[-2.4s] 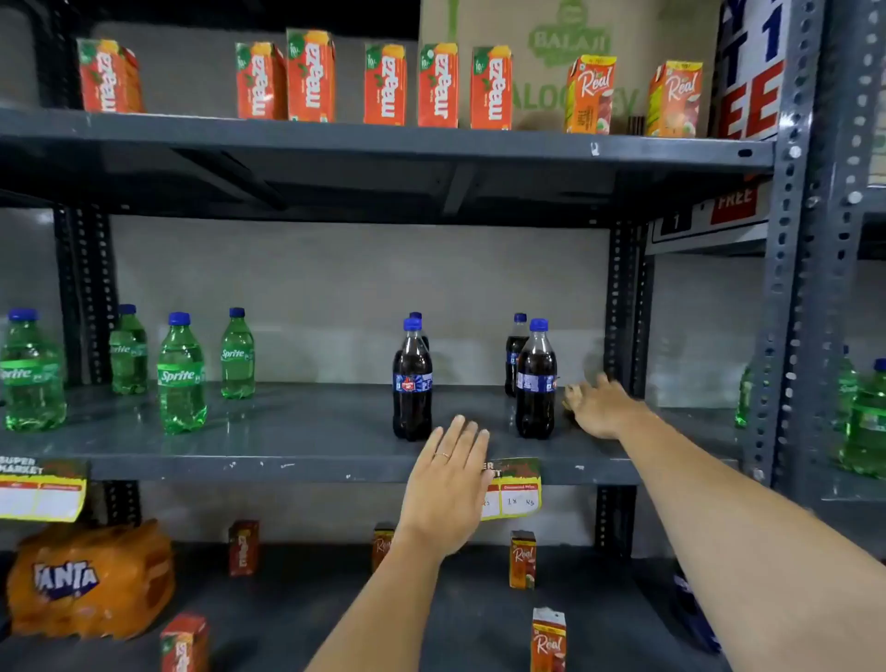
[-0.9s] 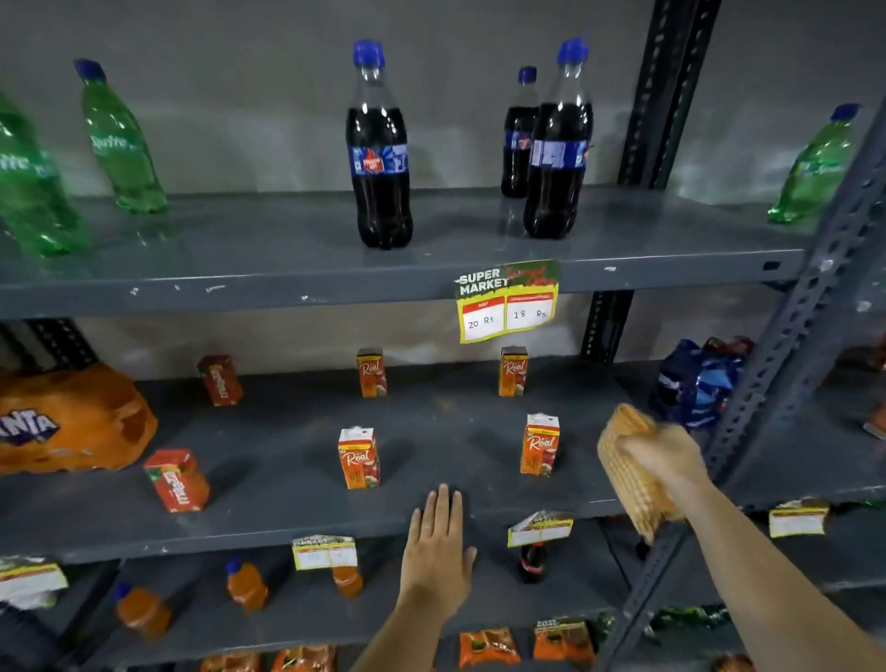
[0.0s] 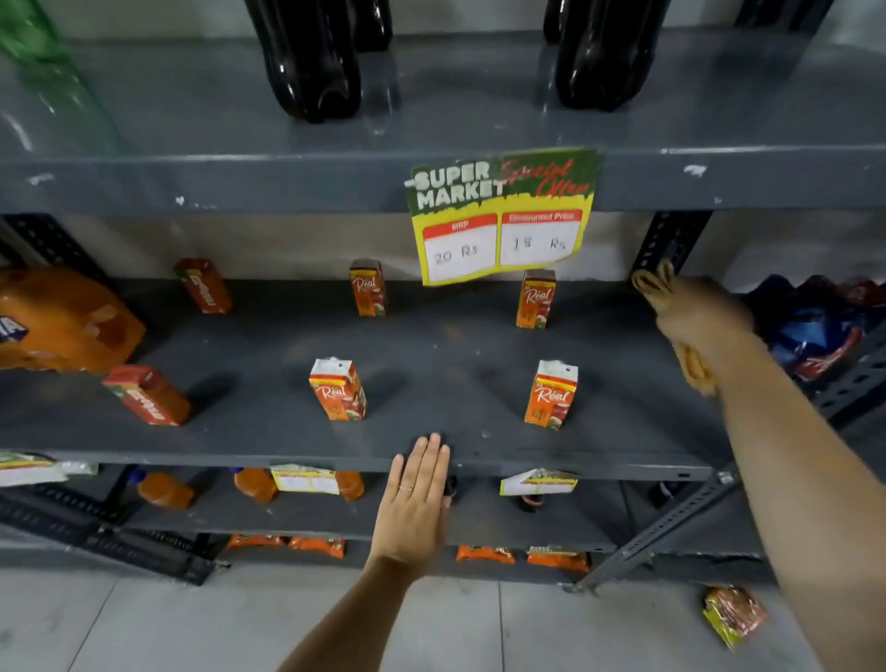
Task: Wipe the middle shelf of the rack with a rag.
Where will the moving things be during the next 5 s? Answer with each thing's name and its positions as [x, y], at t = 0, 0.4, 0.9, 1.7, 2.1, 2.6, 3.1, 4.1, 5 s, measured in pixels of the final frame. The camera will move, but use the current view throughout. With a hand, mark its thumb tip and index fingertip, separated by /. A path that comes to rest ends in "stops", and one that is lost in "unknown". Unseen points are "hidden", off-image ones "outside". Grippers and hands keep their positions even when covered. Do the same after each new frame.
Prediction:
orange checked rag: [674, 316] [609, 412] [613, 371] [446, 338] [479, 502] [445, 323] [441, 492] [421, 434] [214, 481]
left hand: [445, 498]/[438, 449] [445, 496]/[437, 446] [446, 497]/[438, 447] [390, 493]/[382, 445] [384, 508]/[385, 459] [385, 499]/[381, 447] [379, 504]/[380, 449] [259, 507]/[254, 450] [198, 502]/[211, 442]
right hand: [668, 315]/[661, 288] [636, 447]/[609, 411] [617, 376]/[602, 343] [473, 362]/[468, 343] [477, 501]/[482, 500] [445, 321]/[445, 309] [436, 500]/[437, 499] [390, 389]/[418, 417] [178, 438]/[221, 475]

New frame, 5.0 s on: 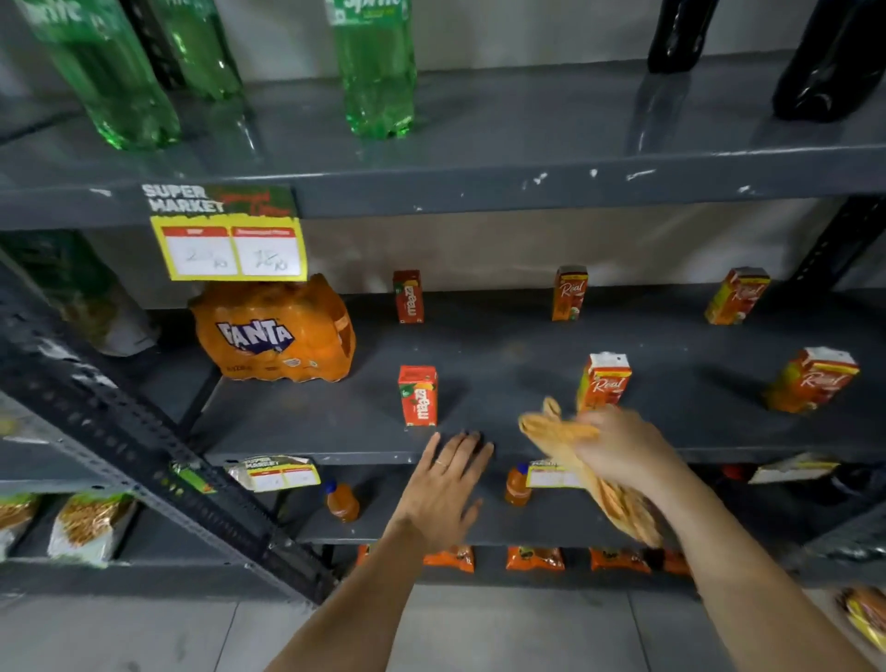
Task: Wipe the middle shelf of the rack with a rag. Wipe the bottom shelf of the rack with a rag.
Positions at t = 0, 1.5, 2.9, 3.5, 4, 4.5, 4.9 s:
orange checked rag: [588, 463] [523, 433] [497, 427] [411, 506] [184, 404] [295, 412] [303, 419]
left hand: [481, 497]/[486, 439] [454, 512]/[459, 447] [361, 500]/[341, 435] [264, 509]/[245, 444] [262, 526]/[245, 446] [268, 529]/[245, 449] [271, 527]/[246, 449]
right hand: [550, 423]/[574, 459] [515, 418]/[523, 408] [477, 396]/[505, 416] [389, 475]/[405, 481] [218, 390]/[204, 386] [321, 426]/[292, 412] [293, 410]/[306, 416]

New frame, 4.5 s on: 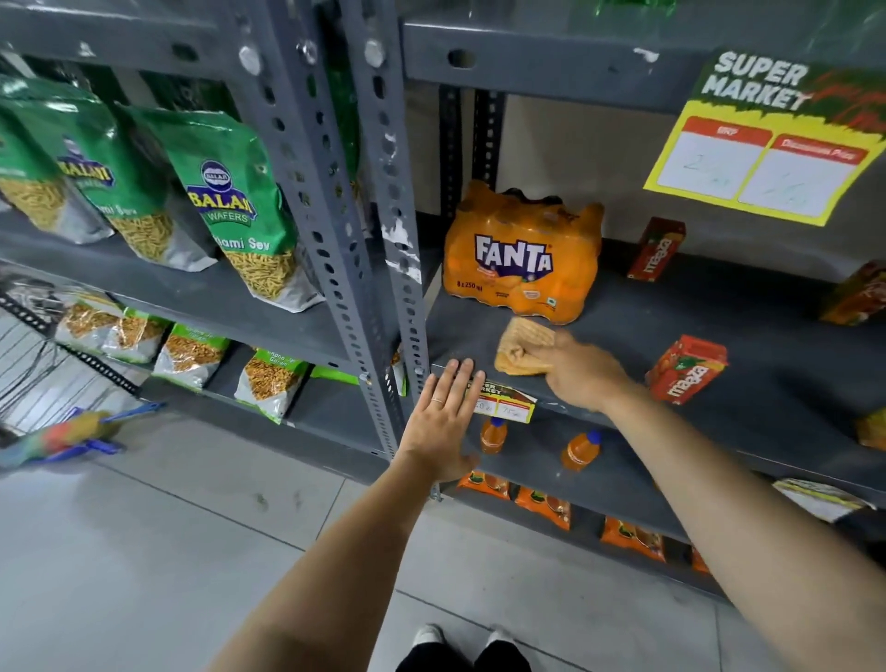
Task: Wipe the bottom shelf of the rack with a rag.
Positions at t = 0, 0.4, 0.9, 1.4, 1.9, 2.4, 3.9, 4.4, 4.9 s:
orange checked rag: [526, 348] [574, 364] [560, 417] [562, 385] [595, 350] [674, 497] [732, 367] [786, 296] [758, 356]
left hand: [479, 452]/[476, 371] [482, 451]/[475, 371] [480, 450]/[474, 371] [477, 452]/[475, 372] [485, 452]/[474, 373] [596, 437]/[595, 365] [572, 457]/[576, 384] [566, 459]/[574, 390] [565, 462]/[571, 392]
right hand: [554, 370]/[520, 346] [571, 353]/[571, 361] [588, 428]/[563, 427] [572, 425]/[566, 393] [591, 362]/[592, 329] [685, 494]/[682, 500] [749, 402]/[717, 365] [821, 311]/[795, 302] [773, 392]/[758, 375]

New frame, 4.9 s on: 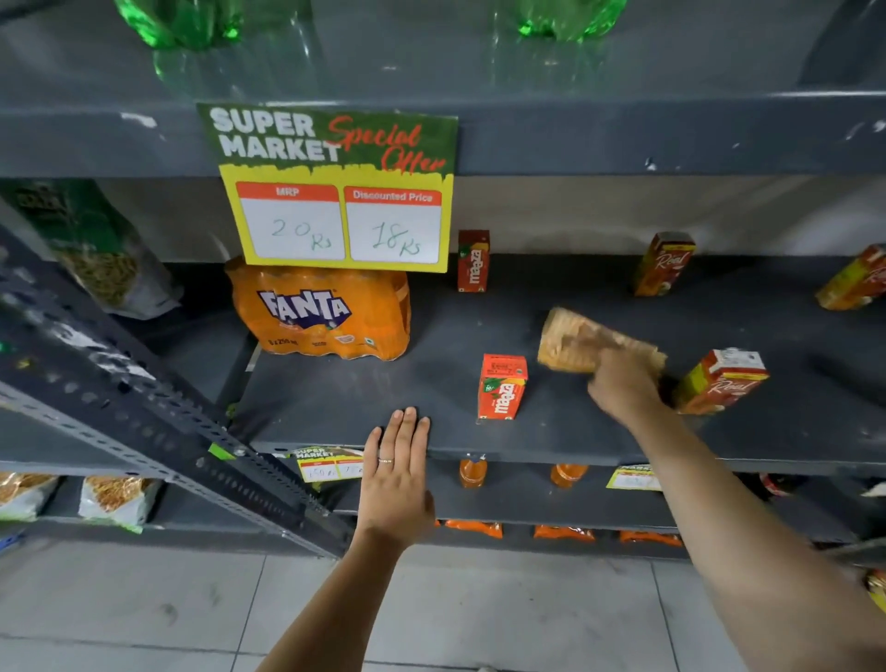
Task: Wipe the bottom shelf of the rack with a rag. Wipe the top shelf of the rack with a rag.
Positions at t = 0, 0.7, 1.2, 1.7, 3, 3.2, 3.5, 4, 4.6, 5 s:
orange checked rag: [584, 345] [568, 294] [597, 434] [641, 436] [802, 493] [729, 486] [624, 428] [784, 502] [641, 415] [783, 498]
left hand: [420, 507]/[414, 430] [417, 502]/[414, 426] [423, 497]/[416, 421] [576, 492]/[555, 428] [583, 486]/[549, 429] [582, 488]/[547, 429] [571, 498]/[550, 431] [572, 502]/[549, 432] [567, 504]/[549, 432] [598, 489]/[559, 429]
right hand: [602, 379]/[590, 363] [599, 332]/[577, 278] [609, 469]/[567, 415] [704, 456]/[656, 407] [853, 531]/[789, 482] [774, 505]/[736, 432] [642, 465]/[628, 415] [773, 492]/[779, 496] [659, 460]/[642, 410] [825, 539]/[789, 515]

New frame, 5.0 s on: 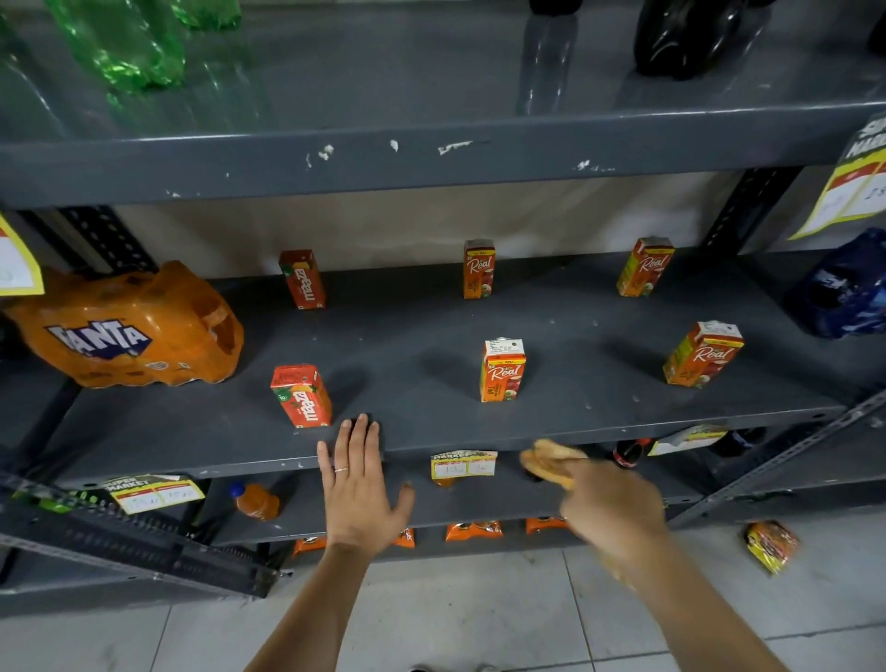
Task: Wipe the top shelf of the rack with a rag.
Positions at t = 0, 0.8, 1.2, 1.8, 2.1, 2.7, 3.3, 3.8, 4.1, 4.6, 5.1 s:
orange checked rag: [554, 466] [465, 344] [562, 351] [442, 311] [485, 320] [589, 293] [554, 317] [603, 391] [566, 339] [649, 519] [663, 432]
left hand: [407, 481]/[376, 429] [436, 406]/[411, 373] [438, 406]/[412, 374] [437, 406]/[413, 374] [437, 406]/[411, 374] [438, 406]/[413, 374] [437, 406]/[413, 375] [436, 391]/[411, 363] [443, 408]/[421, 378] [444, 425]/[433, 393] [595, 405]/[576, 373]
right hand: [579, 496]/[562, 480] [484, 352]/[459, 353] [569, 368]/[552, 350] [466, 313]/[435, 304] [499, 334]/[487, 325] [594, 285]/[589, 287] [569, 342]/[548, 300] [632, 385]/[604, 370] [592, 364]/[575, 320] [669, 488]/[623, 471] [693, 454]/[639, 420]

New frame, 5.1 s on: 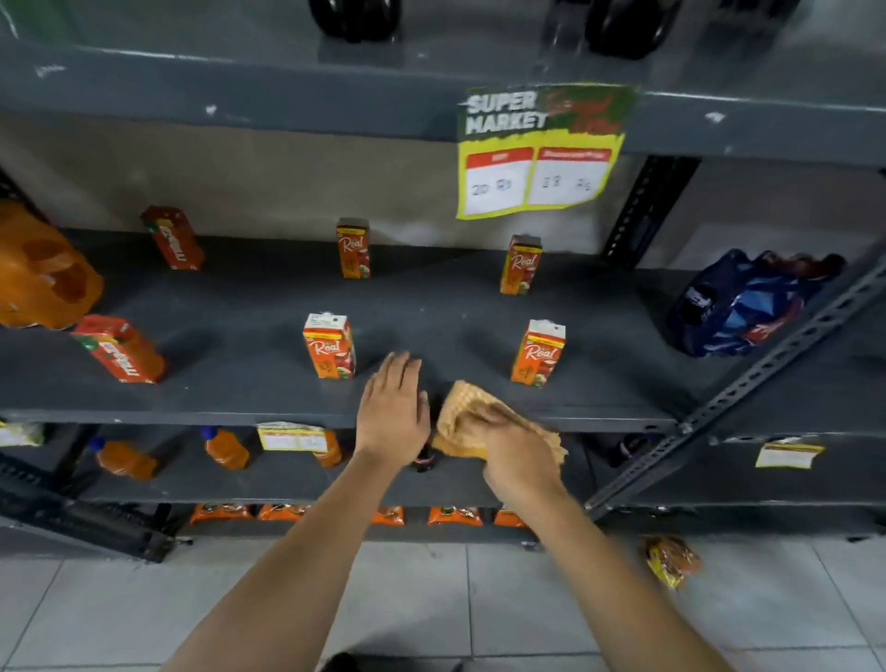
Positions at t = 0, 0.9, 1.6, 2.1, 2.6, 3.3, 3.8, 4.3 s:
orange checked rag: [478, 424] [600, 429] [588, 365] [580, 328] [665, 361] [513, 323] [616, 363] [633, 391]
right hand: [500, 448]/[459, 411] [627, 468]/[587, 419] [571, 263]/[568, 242] [587, 356]/[566, 309] [693, 370]/[664, 363] [538, 346]/[510, 323] [638, 401]/[606, 354] [669, 396]/[641, 359]

